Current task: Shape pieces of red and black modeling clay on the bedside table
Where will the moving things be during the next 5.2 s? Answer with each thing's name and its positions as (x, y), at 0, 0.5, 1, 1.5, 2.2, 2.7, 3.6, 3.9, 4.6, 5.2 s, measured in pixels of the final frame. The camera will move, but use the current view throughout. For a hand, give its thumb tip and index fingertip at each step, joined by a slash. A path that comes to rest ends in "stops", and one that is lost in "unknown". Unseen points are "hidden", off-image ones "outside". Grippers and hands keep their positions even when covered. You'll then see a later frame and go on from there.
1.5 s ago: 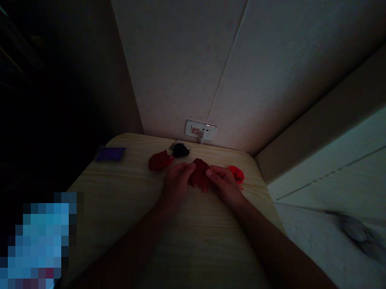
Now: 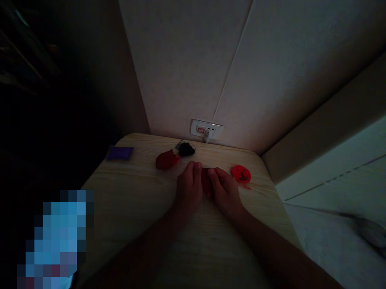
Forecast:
flattened dark red clay piece: (206, 180) (206, 180) (208, 177) (208, 181) (209, 182) (203, 174) (200, 172) (201, 172) (207, 180) (208, 181)
left hand: (199, 163)/(200, 175) (200, 162)/(199, 174) (202, 162)/(203, 178) (204, 163)/(204, 179) (204, 164)/(202, 180) (193, 159)/(194, 173) (191, 157)/(193, 171) (191, 157)/(193, 170) (201, 161)/(199, 177) (203, 163)/(200, 178)
right hand: (208, 169)/(208, 183) (209, 169)/(205, 187) (213, 168)/(209, 188) (213, 168)/(207, 190) (217, 166)/(215, 186) (205, 176)/(203, 190) (206, 175)/(203, 192) (210, 172)/(206, 191) (212, 169)/(211, 185) (215, 168)/(216, 181)

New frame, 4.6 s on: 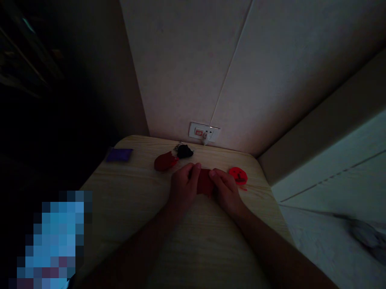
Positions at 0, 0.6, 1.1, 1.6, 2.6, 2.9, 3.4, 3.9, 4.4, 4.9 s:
flattened dark red clay piece: (205, 181) (206, 183) (206, 182) (205, 181) (200, 174) (200, 172) (201, 173) (202, 175) (200, 172) (199, 171)
left hand: (200, 163)/(197, 178) (202, 164)/(198, 180) (201, 164)/(198, 180) (200, 164)/(197, 179) (191, 159)/(193, 173) (189, 158)/(192, 172) (191, 159)/(192, 173) (195, 161)/(195, 175) (190, 159)/(192, 171) (189, 159)/(192, 171)
right hand: (210, 171)/(209, 186) (213, 170)/(214, 182) (212, 170)/(212, 184) (211, 170)/(210, 184) (207, 174)/(206, 192) (206, 177)/(204, 188) (209, 177)/(206, 185) (207, 176)/(206, 188) (200, 183)/(202, 189) (198, 184)/(204, 194)

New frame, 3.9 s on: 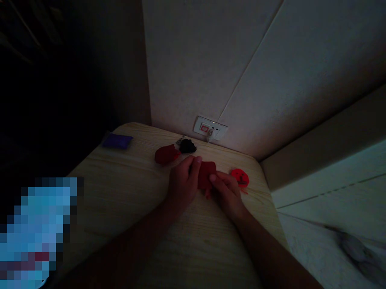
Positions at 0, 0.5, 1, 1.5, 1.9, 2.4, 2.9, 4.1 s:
flattened dark red clay piece: (206, 173) (204, 169) (204, 169) (203, 168) (204, 169) (214, 159) (215, 165) (215, 181)
left hand: (200, 157)/(198, 172) (195, 155)/(196, 168) (194, 154)/(195, 168) (193, 153)/(195, 166) (194, 153)/(194, 168) (216, 168)/(213, 166) (213, 166)/(211, 167) (214, 169)/(214, 172)
right hand: (212, 174)/(208, 187) (204, 182)/(204, 187) (201, 182)/(206, 193) (198, 189)/(202, 189) (202, 183)/(208, 193) (217, 169)/(215, 172) (217, 168)/(214, 167) (218, 167)/(217, 170)

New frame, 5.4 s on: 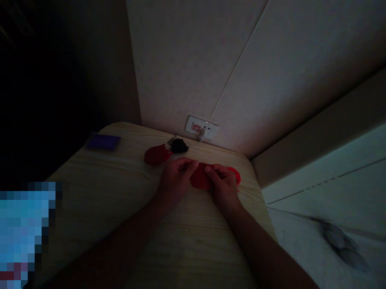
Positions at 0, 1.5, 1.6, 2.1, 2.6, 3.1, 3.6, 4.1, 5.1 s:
flattened dark red clay piece: (201, 176) (200, 171) (187, 179) (189, 183) (192, 187) (205, 167) (202, 170) (199, 170) (196, 176)
left hand: (198, 161)/(199, 167) (181, 150)/(197, 154) (174, 148)/(198, 154) (173, 150)/(205, 156) (175, 149)/(205, 157) (206, 167)/(207, 164) (206, 168)/(204, 165) (194, 162)/(193, 162) (195, 163)/(188, 156)
right hand: (206, 168)/(204, 171) (203, 176)/(202, 167) (193, 191)/(192, 174) (176, 203)/(181, 164) (202, 185)/(202, 160) (208, 166)/(210, 165) (208, 165)/(206, 166) (206, 166)/(207, 168) (202, 169)/(202, 172)

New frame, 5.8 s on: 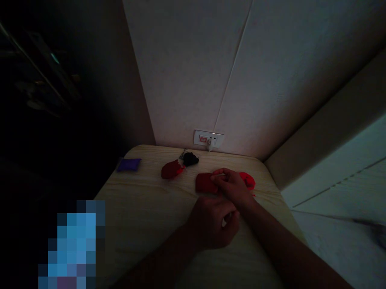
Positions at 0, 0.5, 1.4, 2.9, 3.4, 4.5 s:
flattened dark red clay piece: (206, 183) (207, 178) (207, 178) (212, 174) stops
black clay lump: (191, 159) (191, 159) (191, 159) (219, 181) (216, 185) (212, 185)
left hand: (235, 213)/(234, 224) (223, 194)/(222, 205) (220, 191)/(216, 203) (219, 179)/(220, 176) (223, 190)/(221, 179) (221, 189)/(219, 183)
right hand: (211, 176)/(214, 175) (213, 173)/(216, 173) (211, 166)/(211, 165) (225, 184)/(222, 174) (227, 185)/(225, 181) (225, 189)/(222, 187)

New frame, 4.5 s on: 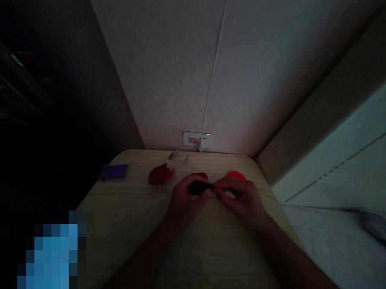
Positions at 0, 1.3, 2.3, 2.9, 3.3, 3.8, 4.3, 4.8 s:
black clay lump: (200, 188) (196, 188) (192, 181) (172, 145) (177, 151) (176, 153) (174, 156) (174, 156)
tiny black clay bit: hidden hidden (233, 169) hidden hidden hidden (210, 190) (211, 187)
left hand: (210, 191)/(209, 184) (208, 186)/(206, 189) (202, 180)/(200, 176) (182, 146)/(183, 143) (178, 156)/(183, 153) (195, 152)/(196, 149) (202, 181)/(204, 185) (209, 185)/(209, 187)
right hand: (215, 191)/(211, 189) (216, 196)/(210, 193) (234, 169)/(234, 166) (213, 179)/(210, 185) (209, 183)/(204, 180) (210, 182)/(208, 182) (208, 190)/(214, 189) (212, 186)/(209, 190)

